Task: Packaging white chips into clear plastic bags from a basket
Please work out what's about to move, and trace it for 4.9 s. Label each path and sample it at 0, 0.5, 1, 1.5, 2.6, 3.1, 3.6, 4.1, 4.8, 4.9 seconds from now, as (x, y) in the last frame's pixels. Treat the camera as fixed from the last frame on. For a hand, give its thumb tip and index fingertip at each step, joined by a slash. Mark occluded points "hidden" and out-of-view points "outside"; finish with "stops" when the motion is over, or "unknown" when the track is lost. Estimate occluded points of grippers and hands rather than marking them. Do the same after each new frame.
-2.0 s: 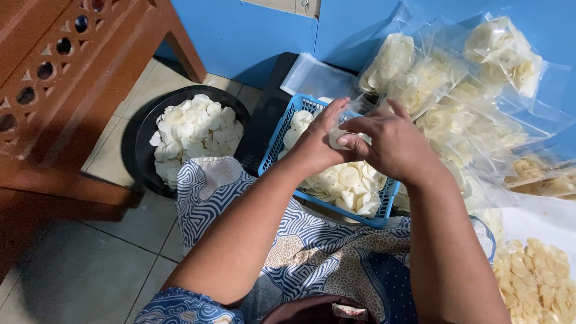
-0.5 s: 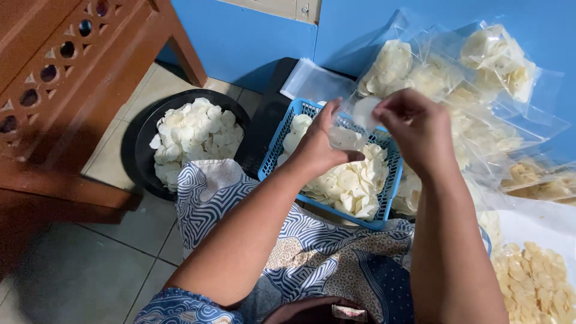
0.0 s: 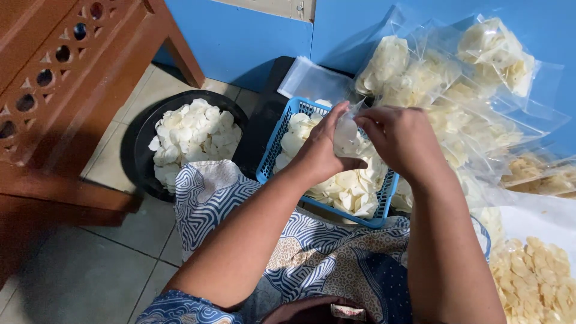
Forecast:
clear plastic bag of white chips: (347, 131) (350, 134) (341, 125) (314, 98) (331, 99) (341, 110) (353, 114) (326, 106) (332, 111) (334, 118)
left hand: (366, 172)/(345, 104) (362, 169)/(348, 106) (351, 151)/(334, 94) (320, 115)/(304, 66) (352, 137)/(329, 88) (351, 147)/(335, 102) (363, 163)/(339, 104) (337, 136)/(314, 98) (340, 141)/(322, 102) (341, 147)/(324, 106)
right hand: (363, 122)/(362, 122) (342, 137)/(346, 140) (348, 130)/(345, 113) (350, 149)/(348, 123) (336, 144)/(350, 88) (370, 117)/(399, 70) (355, 128)/(383, 68) (373, 106)/(369, 103) (366, 140)/(366, 140) (372, 139)/(375, 124)

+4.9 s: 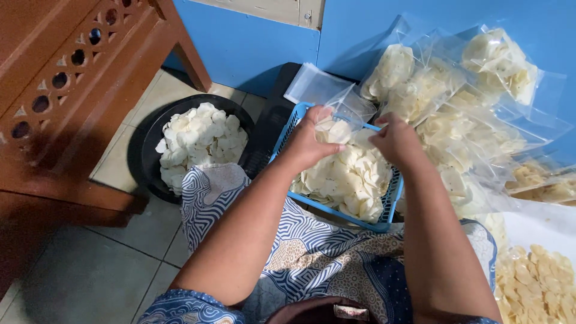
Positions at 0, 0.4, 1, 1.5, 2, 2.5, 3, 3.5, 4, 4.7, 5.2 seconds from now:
clear plastic bag of white chips: (338, 121) (346, 133) (350, 143) (346, 138) (345, 130) (324, 119) (329, 121) (344, 135) (344, 142) (343, 139) (335, 125)
white chip: (364, 139) (384, 103) (348, 146) hidden hidden hidden hidden hidden hidden hidden hidden
white chip: hidden hidden hidden hidden hidden hidden (358, 156) (362, 121) (342, 145) hidden hidden
left hand: (345, 149)/(329, 110) (344, 165)/(339, 119) (349, 174)/(349, 126) (352, 169)/(347, 123) (348, 160)/(343, 118) (326, 143)/(313, 109) (326, 148)/(316, 109) (340, 165)/(334, 121) (343, 169)/(340, 125) (336, 166)/(340, 125) (333, 152)/(321, 115)
right hand: (375, 142)/(378, 127) (396, 109)/(402, 94) (370, 143)/(359, 139) (351, 157)/(354, 153) (359, 144)/(355, 139) (345, 179)/(348, 164) (363, 154)/(364, 153) (376, 122)/(375, 116) (359, 144)/(355, 143) (334, 163)/(338, 153) (381, 110)/(377, 119)

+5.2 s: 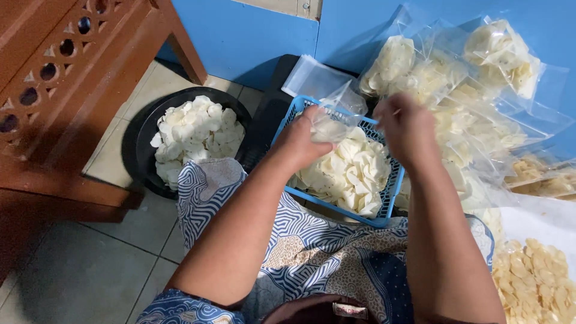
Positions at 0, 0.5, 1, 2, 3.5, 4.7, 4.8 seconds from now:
clear plastic bag of white chips: (335, 120) (332, 120) (332, 120) (335, 123) (344, 132) (332, 119) (333, 119)
white chip: hidden hidden (362, 143) (386, 86) hidden hidden hidden
white chip: hidden hidden hidden hidden hidden (361, 139) (369, 124)
left hand: (333, 147)/(320, 110) (332, 150)/(319, 113) (330, 148)/(318, 111) (332, 151)/(321, 112) (339, 163)/(335, 123) (331, 148)/(317, 112) (331, 148)/(318, 111)
right hand: (382, 105)/(378, 114) (344, 159)/(352, 144) (370, 142)/(369, 136) (404, 92)/(407, 89) (338, 145)/(344, 141) (369, 140)/(370, 138) (381, 126)/(382, 122)

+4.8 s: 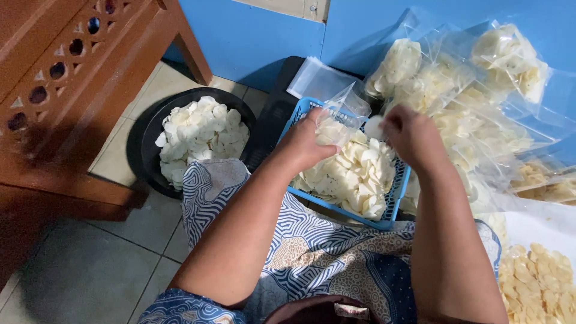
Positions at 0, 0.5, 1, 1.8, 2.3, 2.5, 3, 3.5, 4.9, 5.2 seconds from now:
clear plastic bag of white chips: (338, 121) (342, 129) (347, 139) (346, 134) (325, 103) (315, 88) (323, 89) (328, 90) (340, 126) (340, 129)
white chip: (374, 127) (360, 116) (345, 142) hidden hidden hidden hidden hidden hidden hidden
white chip: hidden hidden hidden hidden hidden hidden hidden hidden (349, 116) (342, 127)
left hand: (337, 150)/(324, 114) (339, 161)/(331, 119) (343, 166)/(341, 124) (340, 163)/(338, 121) (330, 132)/(309, 96) (325, 116)/(299, 82) (335, 118)/(306, 80) (339, 117)/(309, 78) (333, 154)/(330, 112) (335, 155)/(334, 116)
right hand: (386, 129)/(388, 125) (373, 119)/(371, 112) (366, 131)/(361, 139) (344, 143)/(346, 140) (363, 149)/(363, 153) (340, 169)/(333, 160) (310, 171)/(306, 157) (342, 169)/(331, 162) (365, 118)/(363, 117) (358, 120)/(355, 119)

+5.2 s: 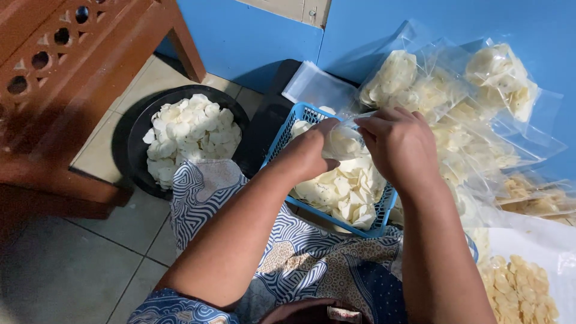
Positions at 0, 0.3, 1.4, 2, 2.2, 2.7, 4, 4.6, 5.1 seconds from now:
clear plastic bag of white chips: (345, 140) (344, 136) (340, 132) (327, 115) (332, 118) (336, 122) (349, 144) (347, 144) (326, 114)
left hand: (337, 164)/(338, 125) (335, 164)/(335, 123) (332, 155)/(330, 121) (320, 143)/(316, 109) (324, 145)/(322, 109) (326, 150)/(325, 111) (342, 164)/(346, 126) (339, 163)/(342, 125) (321, 139)/(313, 106)
right hand: (364, 131)/(361, 130) (356, 133)/(354, 128) (344, 141)/(345, 120) (347, 164)/(348, 147) (346, 167)/(347, 154) (382, 137)/(382, 133) (364, 148)/(353, 144) (339, 155)/(337, 145) (357, 156)/(356, 154)

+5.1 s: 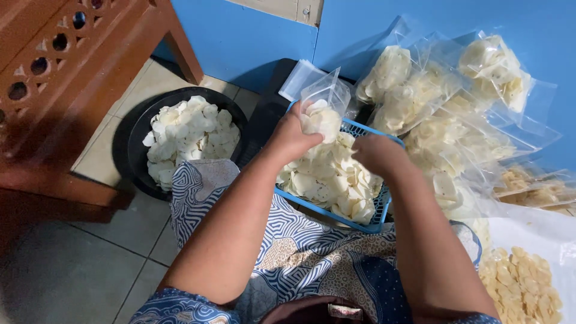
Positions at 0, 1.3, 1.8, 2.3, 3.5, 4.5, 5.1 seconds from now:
clear plastic bag of white chips: (323, 112) (342, 131) (343, 139) (343, 137) (342, 133) (333, 122) (337, 131)
white chip: hidden hidden hidden hidden hidden (361, 132) (357, 115)
left hand: (319, 137)/(310, 105) (331, 154)/(333, 118) (338, 162)/(337, 123) (335, 160)/(338, 120) (334, 157)/(335, 119) (323, 152)/(319, 116) (332, 158)/(329, 118)
right hand: (355, 153)/(354, 151) (374, 123)/(371, 116) (352, 152)/(344, 148) (349, 148)/(350, 142) (350, 144)/(348, 138) (371, 129)/(372, 124) (377, 113)/(371, 110)

